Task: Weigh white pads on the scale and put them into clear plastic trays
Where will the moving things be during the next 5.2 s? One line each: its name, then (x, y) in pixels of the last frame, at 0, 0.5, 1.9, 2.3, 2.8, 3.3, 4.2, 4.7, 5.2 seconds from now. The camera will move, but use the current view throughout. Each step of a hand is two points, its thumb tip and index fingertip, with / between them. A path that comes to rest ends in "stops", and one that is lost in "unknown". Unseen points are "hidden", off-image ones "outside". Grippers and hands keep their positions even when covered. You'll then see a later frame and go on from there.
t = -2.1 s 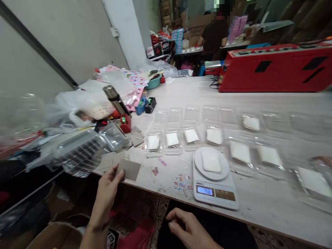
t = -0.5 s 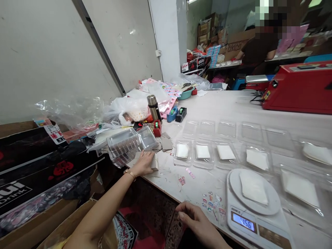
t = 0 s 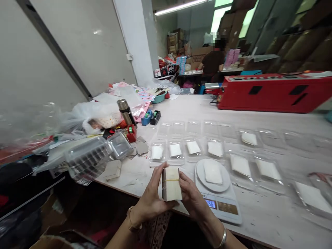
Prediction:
thick stack of white pads: (172, 184) (195, 200) (193, 194) (193, 193) (192, 192) (191, 189) (186, 189) (189, 198) (177, 219)
yellow rubber band: (172, 180) (192, 194) (192, 196) (191, 196) (191, 196) (190, 193) (186, 193) (189, 194) (176, 227)
grey cardboard square: (163, 185) hidden (198, 192) (198, 193) (197, 193) (196, 190) (189, 191) (193, 202) (169, 223)
left hand: (175, 207)/(163, 163) (183, 185)/(193, 183) (201, 203)/(192, 185) (199, 203)/(191, 185) (199, 200)/(191, 185) (196, 201)/(190, 184) (189, 199)/(186, 186) (190, 208)/(191, 192) (167, 227)/(180, 200)
right hand: (178, 179)/(170, 170) (202, 194)/(193, 177) (206, 200)/(203, 206) (203, 198)/(201, 206) (203, 197)/(202, 207) (200, 194)/(198, 201) (194, 196)/(195, 203) (197, 192)/(203, 202) (181, 182)/(187, 187)

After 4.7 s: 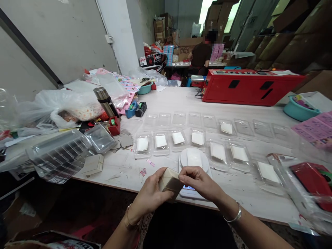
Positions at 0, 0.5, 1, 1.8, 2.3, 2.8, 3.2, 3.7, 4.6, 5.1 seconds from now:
thick stack of white pads: (171, 183) (159, 203) (152, 191) (121, 184) (139, 176) (137, 178) (136, 179) (115, 195) (126, 192) (185, 194)
yellow rubber band: (172, 180) (157, 211) (149, 171) (113, 159) (113, 159) (113, 159) (113, 159) (113, 159) hidden hidden
grey cardboard square: (175, 187) (151, 209) (147, 194) (124, 185) (144, 171) (145, 170) (142, 167) (124, 147) (122, 155) (122, 155)
left hand: (172, 192)/(173, 178) (148, 212)/(163, 186) (141, 193)/(155, 174) (118, 184)/(117, 178) (134, 169)/(138, 166) (134, 171)/(134, 167) (132, 173)/(132, 167) (113, 191)/(110, 186) (124, 186)/(123, 179) (183, 184)/(184, 178)
right hand: (178, 177)/(183, 185) (163, 170)/(169, 174) (151, 163)/(158, 172) (120, 164)/(122, 157) (141, 170)/(141, 167) (140, 169)/(145, 168) (136, 165)/(141, 170) (121, 149)/(126, 151) (136, 167)/(143, 169) (187, 185)/(184, 174)

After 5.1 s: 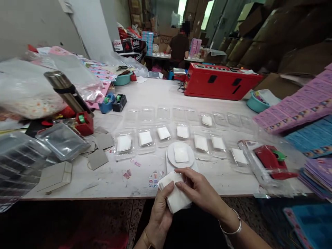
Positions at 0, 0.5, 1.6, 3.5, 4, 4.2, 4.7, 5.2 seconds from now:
thick stack of white pads: (175, 192) (191, 196) (189, 202) (189, 220) (189, 219) (187, 214) (184, 202) (155, 188)
thin white pad: hidden hidden hidden hidden (188, 205) (189, 204) (188, 196) (182, 154)
left hand: (172, 182)/(172, 175) (179, 188)/(186, 179) (183, 203)/(186, 174) (181, 229)/(187, 192) (182, 223)/(183, 188) (179, 215)/(183, 185) (174, 201)/(180, 177) (146, 188)/(155, 168)
right hand: (177, 182)/(173, 172) (191, 187)/(187, 180) (198, 192)/(191, 187) (196, 206)/(192, 208) (197, 204)/(194, 208) (200, 203)/(195, 208) (194, 193)/(189, 186) (185, 153)/(183, 150)

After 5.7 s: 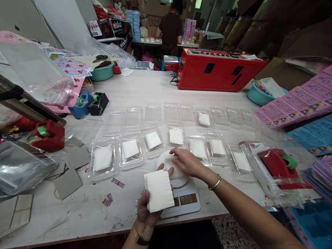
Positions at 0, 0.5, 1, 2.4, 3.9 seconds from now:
thick stack of white pads: (159, 191) (157, 190) outside outside outside
left hand: (147, 191)/(159, 165) (145, 194)/(160, 167) outside/(127, 199) outside/(186, 209) outside/(184, 204)
right hand: (175, 159)/(171, 156) (186, 151)/(185, 146) (222, 211)/(221, 216) (199, 248)/(189, 244) (198, 238)/(190, 244)

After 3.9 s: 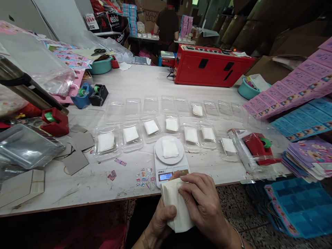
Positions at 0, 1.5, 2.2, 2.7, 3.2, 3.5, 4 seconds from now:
thick stack of white pads: (177, 205) (165, 191) (144, 177) (159, 162) (125, 176) (117, 184) (123, 185)
thin white pad: (181, 201) (174, 179) (171, 149) stops
left hand: (173, 208)/(177, 174) (160, 191)/(168, 166) (138, 178)/(146, 154) (156, 160)/(159, 145) (119, 179)/(133, 150) (107, 192)/(123, 157) (115, 191)/(130, 157)
right hand: (186, 188)/(180, 192) (176, 164)/(173, 166) (170, 142)/(167, 144) (169, 140)/(165, 140) (202, 139)/(199, 138) (210, 150)/(207, 150) (204, 149)/(202, 153)

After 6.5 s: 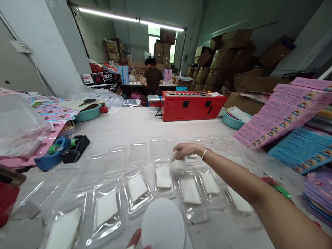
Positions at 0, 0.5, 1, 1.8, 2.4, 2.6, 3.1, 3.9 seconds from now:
small stack of white pads: (177, 165) (173, 149) stops
small bunch of white pads: hidden hidden hidden outside outside outside (163, 207) (165, 222)
right hand: (178, 161)/(175, 159) (170, 146)/(171, 145) (176, 144)/(172, 142) outside outside outside (172, 212)/(169, 214) (169, 236)/(166, 238)

